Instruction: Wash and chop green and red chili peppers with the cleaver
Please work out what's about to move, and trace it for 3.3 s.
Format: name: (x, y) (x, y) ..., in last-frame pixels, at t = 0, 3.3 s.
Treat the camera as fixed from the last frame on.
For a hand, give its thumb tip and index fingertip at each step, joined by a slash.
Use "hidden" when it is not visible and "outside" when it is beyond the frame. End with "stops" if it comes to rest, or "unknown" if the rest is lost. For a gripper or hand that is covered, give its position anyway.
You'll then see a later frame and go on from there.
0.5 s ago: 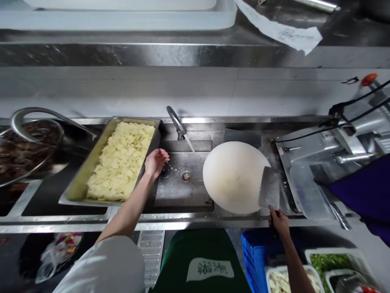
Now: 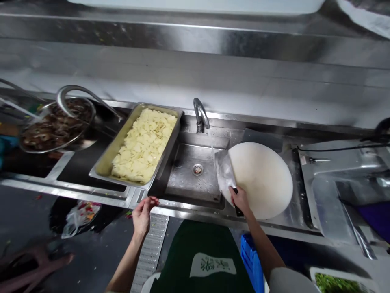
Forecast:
right hand: (230, 187)/(232, 193) outside

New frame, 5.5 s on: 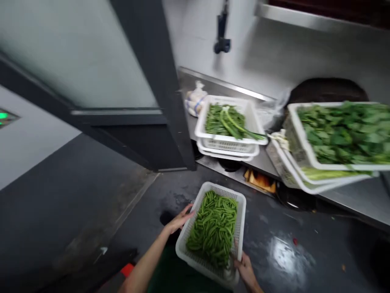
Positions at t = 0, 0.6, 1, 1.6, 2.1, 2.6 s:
white basket of green pods: (213, 232) outside outside outside (14, 87) (88, 63)
left hand: (195, 215)/(196, 211) outside/(8, 242) outside (23, 67)/(31, 66) (69, 97)/(74, 97) (109, 81)/(112, 79)
right hand: (236, 268)/(231, 258) (89, 199)/(87, 192) (5, 148)/(17, 152) (45, 89)/(53, 90) (69, 111)/(77, 106) (115, 93)/(123, 92)

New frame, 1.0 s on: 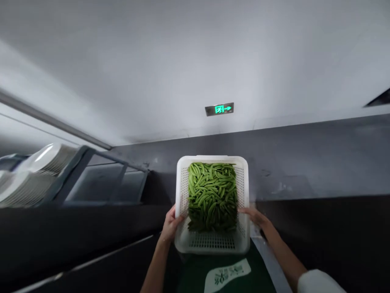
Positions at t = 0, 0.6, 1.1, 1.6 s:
white basket of green pods: (212, 203) (298, 99) (267, 127) (358, 131)
left hand: (186, 216)/(185, 201) (291, 114)/(296, 114) (279, 137)/(282, 138) (337, 145)/(349, 148)
right hand: (237, 209)/(235, 205) (289, 145)/(288, 142) (270, 152)/(277, 149) (330, 163)/(339, 165)

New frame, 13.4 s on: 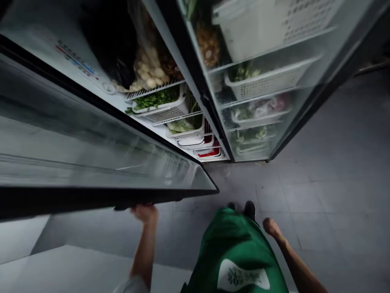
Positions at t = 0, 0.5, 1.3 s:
black-framed glass fridge door: (91, 151) (124, 164) (124, 164)

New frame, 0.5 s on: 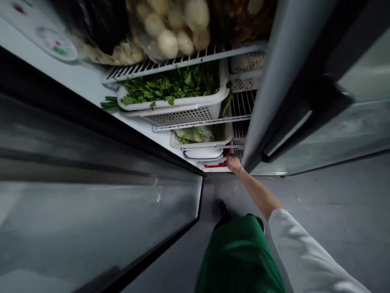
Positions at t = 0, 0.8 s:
right hand: (228, 162)/(226, 164) (223, 155)/(222, 155)

